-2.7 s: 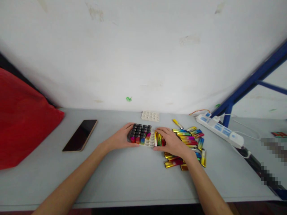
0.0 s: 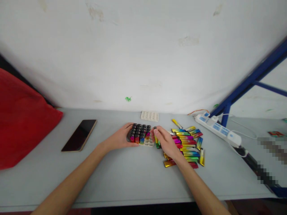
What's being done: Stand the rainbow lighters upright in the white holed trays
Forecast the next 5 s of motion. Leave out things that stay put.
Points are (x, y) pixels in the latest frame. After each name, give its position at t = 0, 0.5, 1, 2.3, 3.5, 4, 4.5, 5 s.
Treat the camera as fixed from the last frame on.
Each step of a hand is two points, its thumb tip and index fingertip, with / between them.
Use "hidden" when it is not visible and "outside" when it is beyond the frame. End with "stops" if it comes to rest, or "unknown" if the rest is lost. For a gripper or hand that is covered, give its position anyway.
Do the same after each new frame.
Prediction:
gold rainbow lighter: (157, 131) (150, 137) (147, 138) (147, 138) (147, 138) (147, 138) (147, 138) hidden
green rainbow lighter: (157, 142) (157, 142) (157, 142) (163, 134) (161, 133) (161, 133) (152, 140) (147, 140)
right hand: (154, 129)/(152, 136) (146, 138)/(149, 142) (155, 134)/(156, 135) (162, 123)/(162, 134) (159, 127)/(160, 138) (159, 124)/(157, 136) (148, 136)/(152, 141) (149, 137)/(157, 144)

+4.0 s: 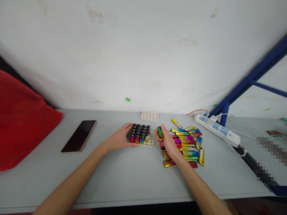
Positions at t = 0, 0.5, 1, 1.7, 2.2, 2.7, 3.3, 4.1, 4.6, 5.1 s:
green rainbow lighter: (160, 133) (151, 140) (146, 140) stops
red rainbow lighter: hidden hidden hidden (162, 140) (164, 131) (162, 131) (159, 131) (154, 131) (152, 130) (152, 130)
right hand: (158, 124)/(157, 136) (148, 136)/(151, 141) (149, 137)/(157, 144) (156, 136)/(161, 138) (157, 128)/(158, 131) (155, 127)/(160, 136) (154, 130)/(156, 135) (154, 132)/(154, 134) (157, 130)/(154, 129) (162, 129)/(161, 129)

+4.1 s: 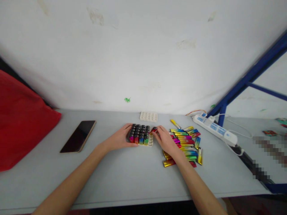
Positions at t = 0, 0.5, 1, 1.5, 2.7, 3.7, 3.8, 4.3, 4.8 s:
gold rainbow lighter: (161, 132) (161, 132) (161, 129) (164, 133) (156, 131) (153, 131) stops
gold rainbow lighter: (175, 124) (175, 124) (175, 124) (175, 124) (175, 124) (174, 123) (172, 124) (167, 125) (168, 127)
right hand: (153, 132)/(153, 134) (157, 131)/(154, 129) (161, 129)/(161, 130) (160, 124)/(159, 134) (154, 131)/(156, 135) (176, 125)/(175, 123) (175, 125)/(173, 123) (168, 120)/(166, 120) (164, 123)/(167, 134)

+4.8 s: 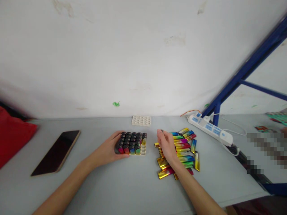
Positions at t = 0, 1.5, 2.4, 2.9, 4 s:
gold rainbow lighter: (161, 133) (145, 142) stops
blue rainbow lighter: (173, 134) (173, 134) (171, 131) (161, 134) (153, 144)
right hand: (157, 130)/(161, 141) (144, 143)/(146, 144) (172, 132)/(173, 131) (159, 129)/(158, 131) (148, 139)/(154, 147)

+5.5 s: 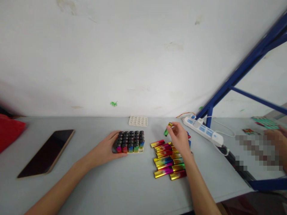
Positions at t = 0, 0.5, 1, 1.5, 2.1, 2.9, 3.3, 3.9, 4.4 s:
white holed tray: (130, 146) (130, 146) (130, 146) (130, 146) (130, 146) (130, 147) (127, 144) (132, 123) (134, 121)
white holed tray: (138, 121) (138, 121) (138, 121) (138, 121) (138, 121) (138, 121) (140, 122) (134, 151) (130, 149)
green rainbow lighter: (136, 148) (136, 148) (136, 148) (136, 148) (136, 148) (136, 148) (133, 143) (137, 122) (138, 119)
green rainbow lighter: (168, 130) (153, 133) (154, 136) (155, 138) (144, 148) (141, 147) (138, 143) (141, 121) (142, 119)
left hand: (125, 153)/(124, 137) (126, 154)/(125, 137) (126, 154)/(124, 136) (126, 153)/(125, 137) (125, 155)/(125, 136) (125, 155)/(125, 137) (124, 150)/(121, 136) (130, 127)/(123, 122) (125, 127)/(121, 125)
right hand: (166, 127)/(168, 126) (153, 134)/(153, 129) (149, 132)/(151, 142) (148, 134)/(152, 142) (141, 148)/(146, 154) (146, 137)/(150, 142) (147, 127)/(146, 127) (145, 158)/(145, 157) (177, 131)/(171, 128)

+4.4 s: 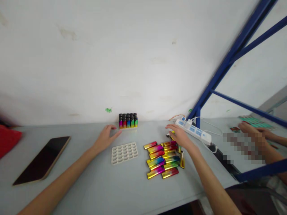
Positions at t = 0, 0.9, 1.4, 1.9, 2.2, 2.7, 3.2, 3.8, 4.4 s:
white holed tray: (125, 153) (133, 149) stops
gold rainbow lighter: (170, 134) (151, 126) (146, 137) (146, 138) (144, 137) (130, 141) (128, 141) (124, 141) (124, 141)
left hand: (120, 131)/(116, 130) (124, 159)/(124, 143) (127, 163)/(126, 146) (126, 159)/(126, 144) (125, 159)/(126, 144) (126, 160)/(126, 144) (126, 160)/(127, 144) (124, 158)/(124, 143) (125, 160)/(126, 145)
right hand: (169, 132)/(163, 130) (146, 125)/(148, 132) (141, 134)/(147, 143) (140, 136)/(147, 144) (139, 135)/(142, 141) (130, 142)/(129, 143) (131, 144)/(131, 139) (150, 140)/(148, 140) (147, 130)/(145, 138)

